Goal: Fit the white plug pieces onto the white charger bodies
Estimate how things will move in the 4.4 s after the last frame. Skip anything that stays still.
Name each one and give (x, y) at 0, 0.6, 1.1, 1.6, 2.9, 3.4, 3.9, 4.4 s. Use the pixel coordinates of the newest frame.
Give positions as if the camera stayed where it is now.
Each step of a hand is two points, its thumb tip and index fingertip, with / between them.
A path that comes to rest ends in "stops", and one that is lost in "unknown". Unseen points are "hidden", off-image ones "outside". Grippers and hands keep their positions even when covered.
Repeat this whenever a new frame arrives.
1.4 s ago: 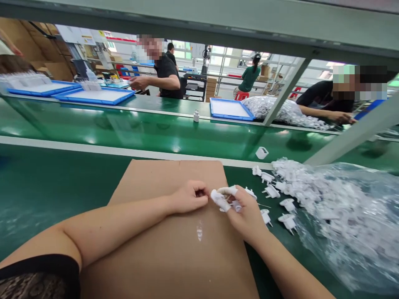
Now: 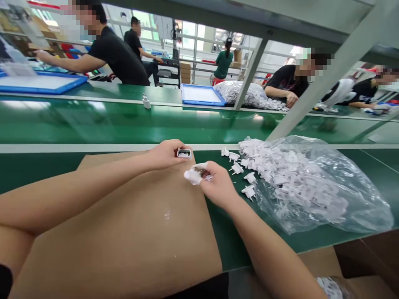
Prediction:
white charger body: (184, 154) (157, 189) (149, 192) (150, 194) hidden hidden hidden (54, 122)
white two-pin plug piece: (191, 175) (158, 187) (150, 189) (155, 190) hidden hidden hidden (49, 114)
white two-pin plug piece: (208, 177) hidden hidden (185, 192) (181, 179) (184, 177) (184, 176) (179, 182)
left hand: (189, 160)/(188, 155) (174, 195)/(176, 187) (172, 195)/(176, 184) (174, 194)/(170, 193) unknown
right hand: (190, 179)/(190, 172) (175, 185)/(168, 179) (178, 188)/(167, 188) (172, 188)/(170, 173) (176, 186)/(177, 172) (179, 182)/(181, 165) (177, 181)/(180, 171) (173, 183)/(178, 178)

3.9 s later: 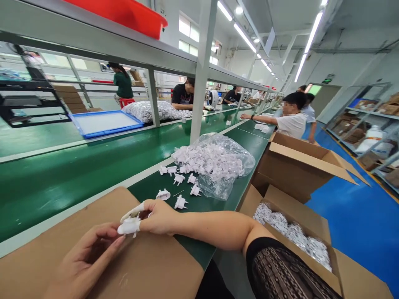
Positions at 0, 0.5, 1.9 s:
white two-pin plug piece: (128, 226) (124, 237) (137, 221)
left hand: (125, 238)/(123, 233) (122, 244)/(123, 246) (121, 249)/(122, 243)
right hand: (121, 238)/(121, 224) (115, 246)/(120, 234) (134, 230)/(137, 214)

